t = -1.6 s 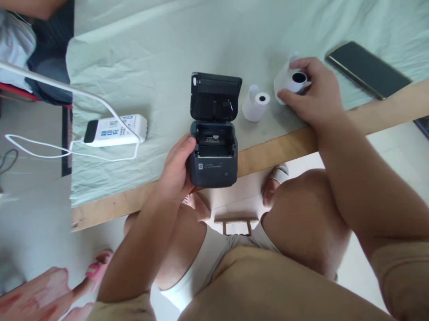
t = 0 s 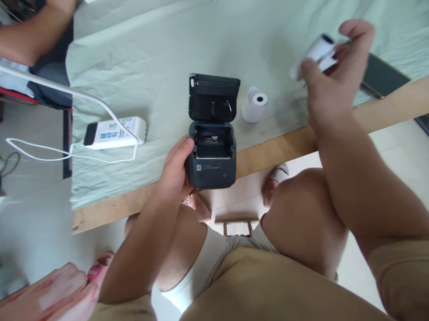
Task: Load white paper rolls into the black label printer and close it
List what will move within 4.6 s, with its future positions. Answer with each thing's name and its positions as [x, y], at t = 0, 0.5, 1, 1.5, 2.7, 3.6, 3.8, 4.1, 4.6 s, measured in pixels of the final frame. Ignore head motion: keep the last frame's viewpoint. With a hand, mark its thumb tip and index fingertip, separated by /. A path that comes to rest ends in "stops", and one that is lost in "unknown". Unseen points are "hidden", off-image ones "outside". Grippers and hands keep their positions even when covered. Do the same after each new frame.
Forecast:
black label printer: [212, 150] [213, 152] [213, 153] [213, 153] [209, 152] [207, 150] [210, 151] [213, 149] [218, 158]
white paper roll with wide black core: [315, 56] [218, 134] [212, 143] [213, 147] hidden hidden [214, 153] [216, 144] [221, 152]
left hand: [195, 134]/[206, 138] [201, 139]/[205, 139] [200, 137]/[205, 143] [212, 159]/[201, 125] [200, 145]/[204, 140] [179, 130]/[196, 141] [182, 132]/[199, 139] [181, 132]/[207, 137] [203, 142]/[213, 149]
right hand: [303, 72]/[328, 31] [224, 141]/[216, 139] [216, 140]/[217, 149] [226, 148]/[223, 141] [214, 146]/[245, 150] [223, 161]/[243, 140] [226, 148]/[250, 136] [236, 122]/[250, 124] [228, 157]/[218, 142]

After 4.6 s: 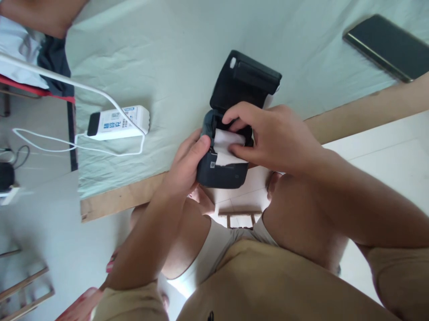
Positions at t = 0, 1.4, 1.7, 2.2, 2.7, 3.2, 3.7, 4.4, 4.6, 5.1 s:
black label printer: [225, 147] [217, 138] [218, 139] [219, 138] [219, 139] [222, 141] [219, 142] stops
white paper roll with wide black core: [229, 142] [306, 73] stops
white paper roll with narrow core: hidden [265, 91] [261, 100] [258, 107] [259, 106] [226, 121] [219, 135] hidden hidden hidden
left hand: [210, 129]/[220, 138] [202, 123]/[215, 132] [202, 122]/[215, 131] [203, 121]/[216, 130] [196, 121]/[213, 130] [218, 133]/[219, 127] [221, 139]/[211, 118] [224, 150]/[204, 115] [215, 140]/[206, 121] [207, 133]/[209, 123]
right hand: [236, 147]/[225, 130] [255, 108]/[261, 80] [262, 111]/[251, 83] [255, 118]/[245, 93] [258, 117]/[248, 87] [241, 126]/[233, 124] [221, 159]/[224, 158] [239, 131]/[235, 104] [232, 135]/[226, 103] [228, 138]/[220, 109]

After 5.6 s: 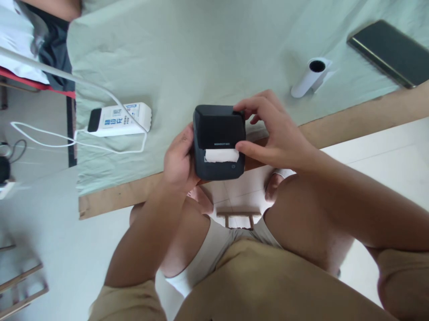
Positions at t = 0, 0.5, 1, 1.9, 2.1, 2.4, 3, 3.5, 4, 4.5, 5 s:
black label printer: [219, 142] [225, 142] [228, 143] [222, 138] stops
white paper roll with wide black core: [309, 78] [309, 78] [309, 78] [309, 78] [309, 78] [309, 78] [310, 70] [304, 74] [300, 76] [291, 83] [290, 85]
white paper roll with narrow core: hidden [227, 137] [229, 137] [305, 76] [269, 103] [258, 107] stops
left hand: [192, 123]/[204, 128] [197, 124]/[217, 127] [214, 125]/[224, 131] [199, 119]/[214, 126] [200, 119]/[215, 125] [200, 121]/[212, 128] [202, 120]/[215, 128] [203, 122]/[214, 128] [204, 122]/[214, 128] [201, 120]/[214, 127] [200, 120]/[216, 128]
right hand: [234, 142]/[230, 113] [263, 106]/[260, 104] [239, 133]/[235, 124] [278, 96]/[278, 77] [250, 120]/[257, 108] [251, 123]/[250, 99] [296, 76]/[298, 47] [291, 83]/[290, 64] [288, 95]/[291, 56] [282, 99]/[279, 71] [283, 103]/[277, 68]

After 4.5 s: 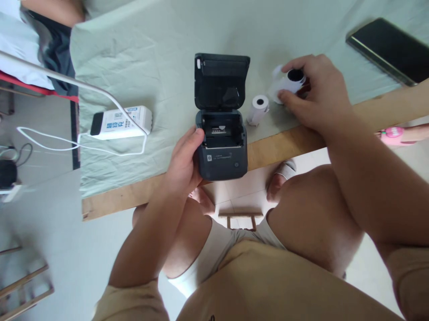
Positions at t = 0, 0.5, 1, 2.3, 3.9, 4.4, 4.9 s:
white paper roll with wide black core: [290, 83] [289, 85] hidden hidden [223, 144] [225, 135] [244, 120]
left hand: [201, 122]/[214, 129] [199, 122]/[215, 130] [203, 124]/[217, 129] [229, 150]/[213, 119] [190, 124]/[211, 131] [188, 119]/[214, 126] [194, 121]/[215, 127]

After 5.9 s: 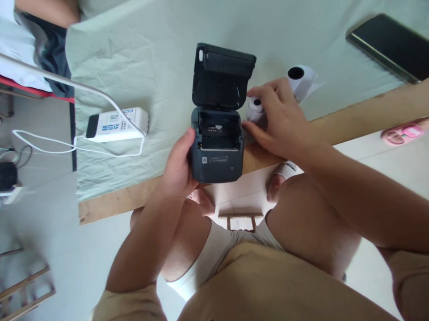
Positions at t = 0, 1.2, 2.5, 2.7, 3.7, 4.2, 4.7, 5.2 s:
white paper roll with narrow core: [255, 109] [213, 139] hidden hidden [219, 138] [223, 140] [276, 78] [254, 109]
left hand: [187, 123]/[210, 125] [202, 135]/[208, 132] [207, 138]/[207, 128] [192, 125]/[211, 127] [185, 116]/[216, 125] [205, 127]/[219, 134] [193, 124]/[211, 128] [197, 125]/[211, 129]
right hand: [246, 124]/[244, 97] [219, 154]/[224, 158] [223, 144]/[217, 111] [224, 143]/[217, 112] [247, 104]/[256, 103] [227, 140]/[225, 130] [266, 105]/[267, 67] [247, 124]/[249, 99]

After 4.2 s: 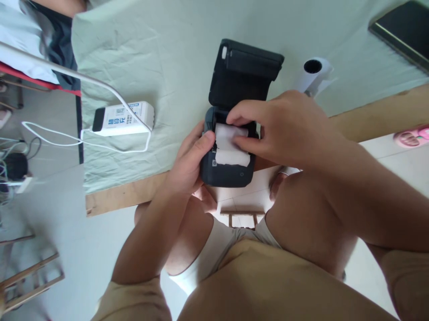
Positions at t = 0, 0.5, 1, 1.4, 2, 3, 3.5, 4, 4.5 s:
black label printer: [229, 144] [224, 140] [223, 140] [224, 140] [226, 141] [225, 144] [223, 145] stops
white paper roll with wide black core: [308, 76] [308, 76] [308, 76] [305, 77] [241, 122] [227, 139] hidden hidden hidden
white paper roll with narrow core: [231, 136] [297, 70] [264, 105] stops
left hand: [213, 123]/[227, 131] [201, 119]/[219, 124] [205, 121]/[218, 125] [207, 122]/[218, 127] [207, 122]/[218, 126] [234, 150]/[211, 113] [220, 132]/[219, 130] [188, 111]/[216, 123] [201, 124]/[218, 127]
right hand: [234, 137]/[232, 126] [280, 101]/[286, 58] [256, 121]/[259, 94] [290, 91]/[294, 59] [247, 126]/[235, 116] [269, 118]/[277, 92] [238, 139]/[271, 149] stops

